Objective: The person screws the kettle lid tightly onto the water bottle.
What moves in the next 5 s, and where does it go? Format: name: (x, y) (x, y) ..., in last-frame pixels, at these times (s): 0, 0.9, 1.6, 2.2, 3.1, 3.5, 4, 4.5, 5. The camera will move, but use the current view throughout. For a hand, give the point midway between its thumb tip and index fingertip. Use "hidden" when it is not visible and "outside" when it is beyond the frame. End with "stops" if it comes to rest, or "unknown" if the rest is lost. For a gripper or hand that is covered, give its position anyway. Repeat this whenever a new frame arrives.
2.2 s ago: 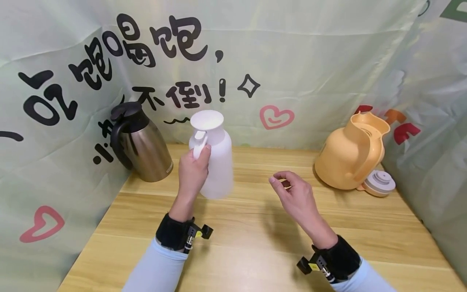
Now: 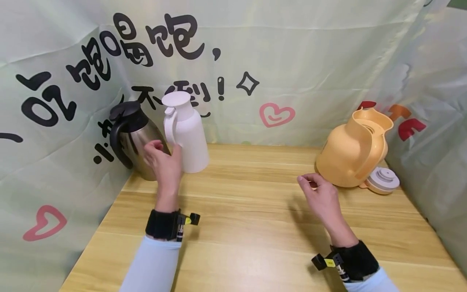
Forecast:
orange thermos jug: (353, 152) (352, 152) (349, 154) (327, 159) (276, 166) (261, 167) (258, 168) (258, 171) (258, 172)
left hand: (172, 145) (225, 193) unknown
right hand: (306, 178) (371, 160) (354, 160) (330, 170) (279, 185) (261, 186) (264, 193) (307, 181) (351, 176)

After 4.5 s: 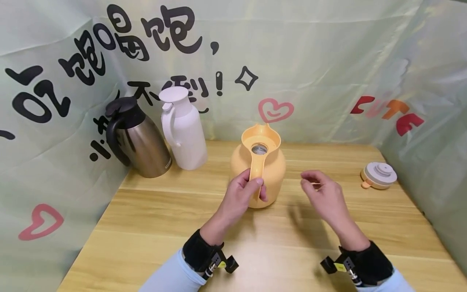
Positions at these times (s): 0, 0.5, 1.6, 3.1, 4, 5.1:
orange and white jug lid: (379, 175) (379, 175) (377, 172) (333, 157) (297, 134) (287, 131)
left hand: (268, 183) (268, 190) (265, 193) stops
right hand: (307, 177) (350, 171) (387, 173) (340, 159) (308, 138) (309, 121)

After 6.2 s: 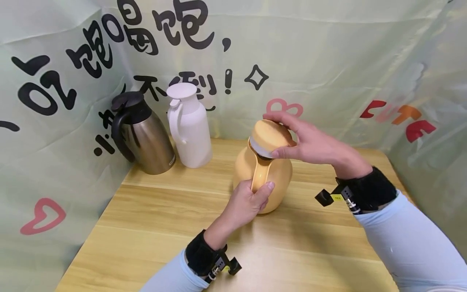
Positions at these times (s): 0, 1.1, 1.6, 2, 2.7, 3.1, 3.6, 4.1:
right hand: (272, 136) (268, 146) (268, 140) (267, 139) (265, 135) (266, 135) (267, 137) (268, 141)

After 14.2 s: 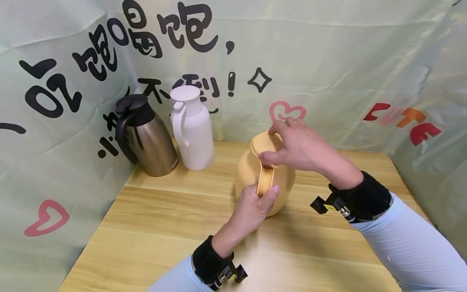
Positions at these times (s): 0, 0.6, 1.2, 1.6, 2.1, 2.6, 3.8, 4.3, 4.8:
orange thermos jug: (266, 176) (265, 176) (265, 176) (265, 177) (266, 176) (266, 176) (249, 149) (244, 141) (242, 139)
orange and white jug lid: (269, 147) (270, 147) (270, 147) (270, 148) (271, 147) (270, 146) (248, 119) (244, 110) (241, 108)
left hand: (279, 197) (279, 198) (279, 198) (280, 197) (281, 197) (283, 196) (258, 156) (253, 145) (253, 143)
right hand: (270, 146) (276, 149) (275, 148) (274, 148) (274, 147) (280, 149) (299, 174) (304, 181) (303, 185)

